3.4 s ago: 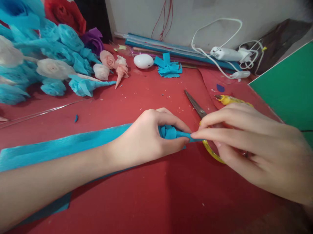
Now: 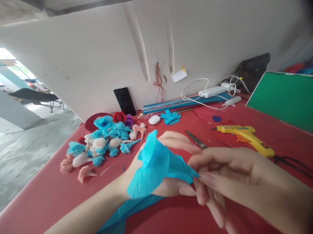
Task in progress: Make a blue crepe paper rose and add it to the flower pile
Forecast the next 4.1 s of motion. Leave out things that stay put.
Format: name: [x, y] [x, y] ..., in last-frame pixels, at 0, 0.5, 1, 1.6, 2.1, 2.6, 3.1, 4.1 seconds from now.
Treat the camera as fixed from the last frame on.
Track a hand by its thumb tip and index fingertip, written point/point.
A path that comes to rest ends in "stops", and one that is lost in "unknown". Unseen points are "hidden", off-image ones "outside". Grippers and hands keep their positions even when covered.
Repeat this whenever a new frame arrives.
blue crepe paper rose: [159, 166] [167, 137] [167, 137] [167, 137] [171, 138] [176, 141] [206, 168] [200, 130]
right hand: [193, 176]/[188, 178] [190, 158]/[185, 163] [190, 160]/[187, 164] [187, 158]/[186, 163] [188, 160]/[182, 167] [181, 162]/[174, 166] [182, 164]/[180, 177] [186, 161]/[179, 169]

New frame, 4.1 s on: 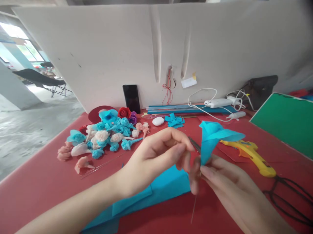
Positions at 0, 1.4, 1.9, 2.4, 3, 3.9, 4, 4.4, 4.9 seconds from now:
blue crepe paper rose: [214, 138] hidden [227, 102] [183, 115] [191, 136] [184, 161] [182, 161] [175, 159] [174, 161]
left hand: [186, 145]/[195, 155] [176, 159]/[170, 144] [159, 131]/[162, 138] [170, 136]/[158, 148] [158, 120]/[171, 129] [176, 138]/[172, 144] [177, 137]/[173, 143] [169, 127]/[172, 140] [180, 168]/[175, 160]

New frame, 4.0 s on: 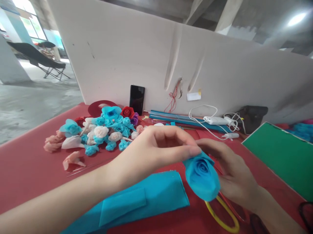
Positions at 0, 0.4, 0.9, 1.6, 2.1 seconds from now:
blue crepe paper rose: [202, 175] [195, 172] [185, 172] [180, 173] [182, 158]
left hand: [202, 150]/[203, 156] [196, 139]/[198, 152] [195, 181]/[192, 172] [185, 175]/[195, 176] [189, 161]/[201, 158]
right hand: [196, 168]/[194, 146] [204, 165]/[188, 155] [208, 177]/[195, 183] [199, 181]/[197, 194] [191, 171]/[193, 181]

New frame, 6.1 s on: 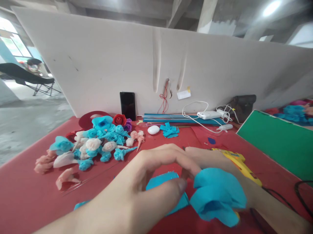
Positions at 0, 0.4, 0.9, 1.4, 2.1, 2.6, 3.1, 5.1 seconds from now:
blue crepe paper rose: [216, 195] [207, 195] [189, 200] [183, 201] [183, 202] [181, 211] [184, 210] [192, 184]
left hand: [181, 185]/[201, 184] [197, 176]/[195, 185] [193, 180]/[194, 185] [197, 179]/[190, 185] [197, 176]/[192, 182] [200, 194]/[193, 192] [199, 180]/[196, 180] [207, 215]/[208, 188]
right hand: [195, 187]/[198, 188] [192, 187]/[195, 191] [194, 193]/[195, 203] [187, 206]/[198, 206] [188, 214]/[202, 209] [190, 226]/[208, 208] [195, 231]/outside [184, 231]/[188, 206]

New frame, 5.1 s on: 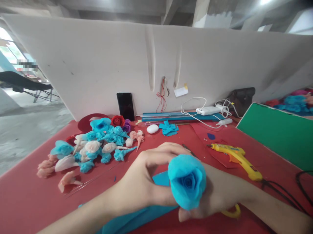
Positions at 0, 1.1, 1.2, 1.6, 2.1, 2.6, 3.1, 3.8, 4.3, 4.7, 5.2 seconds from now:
blue crepe paper rose: [187, 181] [160, 146] [161, 143] [169, 143] [202, 178] [199, 177] [186, 173] [194, 175] [195, 178] [193, 182] [191, 184]
left hand: [200, 211]/[201, 184] [177, 160]/[170, 154] [178, 160]/[172, 152] [178, 157]/[181, 161] [175, 171]/[192, 149] [180, 162]/[178, 172] [182, 160]/[178, 158] [184, 160]/[180, 160] [186, 164]/[182, 161] [183, 161]/[176, 163] [183, 161]/[176, 162]
right hand: [179, 227]/[183, 203] [177, 159]/[173, 172] [178, 157]/[168, 164] [175, 165]/[169, 164] [185, 164]/[173, 164] [182, 165]/[187, 173] [184, 165]/[184, 170] [185, 167]/[179, 157] [185, 163]/[195, 174] [183, 166]/[193, 176] [180, 168]/[193, 177]

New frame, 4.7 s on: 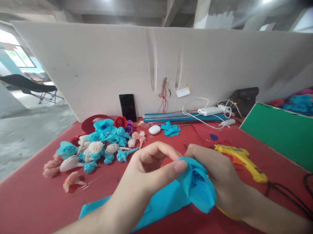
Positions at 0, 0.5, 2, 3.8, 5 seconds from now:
blue crepe paper rose: [197, 183] [195, 185] [189, 185] hidden [200, 172]
left hand: [187, 163]/[179, 165] [186, 162]/[180, 163] [188, 163]/[180, 158] [174, 165]/[184, 178] [188, 164]/[184, 176]

